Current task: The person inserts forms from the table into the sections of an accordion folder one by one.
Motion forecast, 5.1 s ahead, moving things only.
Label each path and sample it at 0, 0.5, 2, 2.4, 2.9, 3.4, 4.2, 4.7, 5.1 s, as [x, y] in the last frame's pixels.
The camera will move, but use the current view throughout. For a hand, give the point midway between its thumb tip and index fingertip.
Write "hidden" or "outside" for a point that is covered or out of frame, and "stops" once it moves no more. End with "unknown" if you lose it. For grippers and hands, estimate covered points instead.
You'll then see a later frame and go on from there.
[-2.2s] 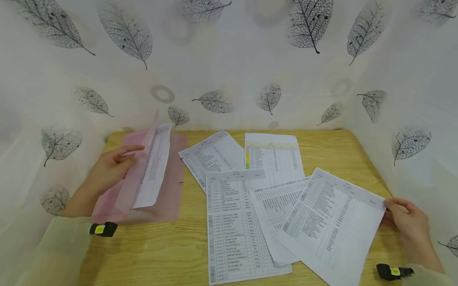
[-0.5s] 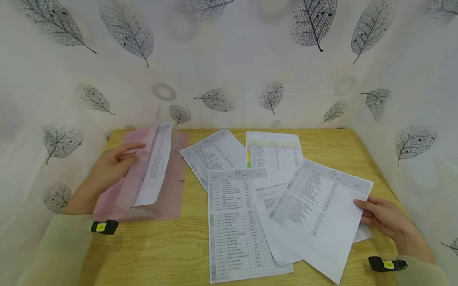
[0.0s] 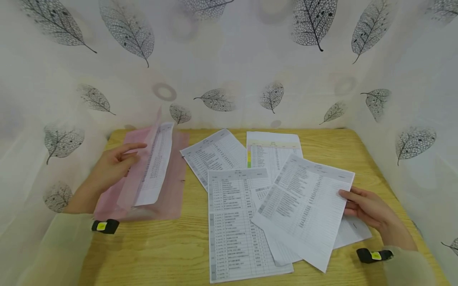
white printed form: [306, 207] hidden [220, 162] [212, 162] [202, 162] [190, 164] [179, 163] [174, 164] [172, 166]

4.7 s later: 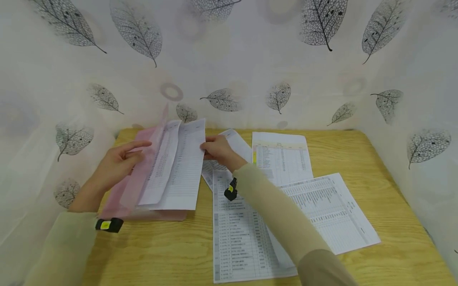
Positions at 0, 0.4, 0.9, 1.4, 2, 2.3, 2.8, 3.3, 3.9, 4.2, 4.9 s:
white printed form: [180, 164] [178, 165] [176, 165] [172, 166] [171, 166] [171, 166] [172, 166] [177, 169] stops
right hand: [199, 144] [191, 146] [185, 146] [179, 149] [179, 160] [179, 162] [178, 162] [192, 158] [227, 152] [250, 154] [305, 164]

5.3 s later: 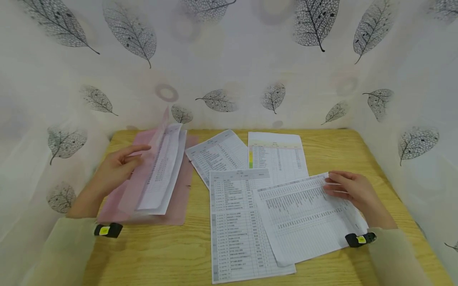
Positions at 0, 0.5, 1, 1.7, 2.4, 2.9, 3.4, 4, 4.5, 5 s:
white printed form: [311, 217] [311, 217] [311, 217] [307, 214] [303, 212] [302, 212] [301, 213] [294, 206] [293, 205] [290, 202]
right hand: [326, 174] [357, 196] [374, 214] [377, 222] [371, 220] [363, 217] [358, 214] [349, 202] [341, 201] [337, 200]

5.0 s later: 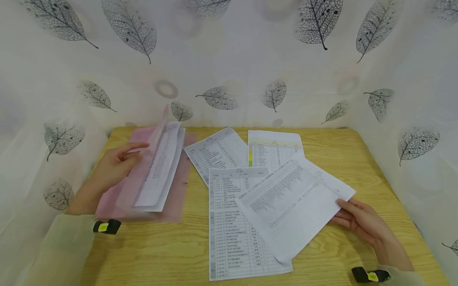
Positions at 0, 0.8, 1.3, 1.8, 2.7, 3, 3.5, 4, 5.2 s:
white printed form: [293, 203] [280, 196] [262, 190] [247, 183] [221, 173] [214, 172] [203, 172] [195, 172] [176, 172]
right hand: [337, 199] [320, 189] [300, 177] [284, 167] [257, 156] [249, 154] [235, 152] [224, 150] [195, 147]

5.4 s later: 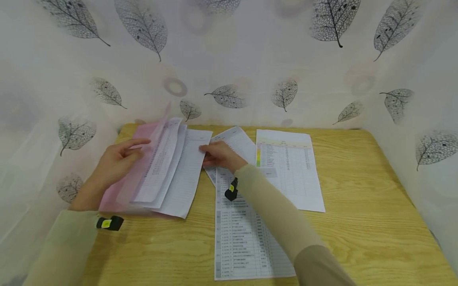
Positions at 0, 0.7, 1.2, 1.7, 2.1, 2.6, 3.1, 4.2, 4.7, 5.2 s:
right hand: [199, 149] [200, 161] [191, 160] [183, 163] [180, 161] [185, 160] [199, 156] [253, 157] [279, 169] [290, 187]

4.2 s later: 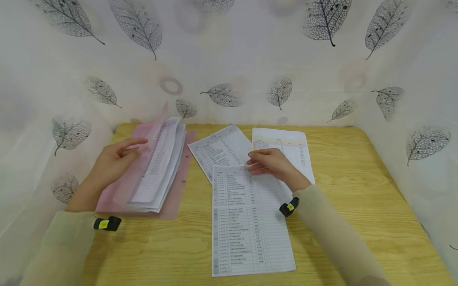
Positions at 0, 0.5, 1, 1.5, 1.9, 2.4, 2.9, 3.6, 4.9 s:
right hand: [249, 155] [275, 167] [285, 184] [283, 189] [280, 190] [276, 188] [269, 188] [266, 187] [268, 183]

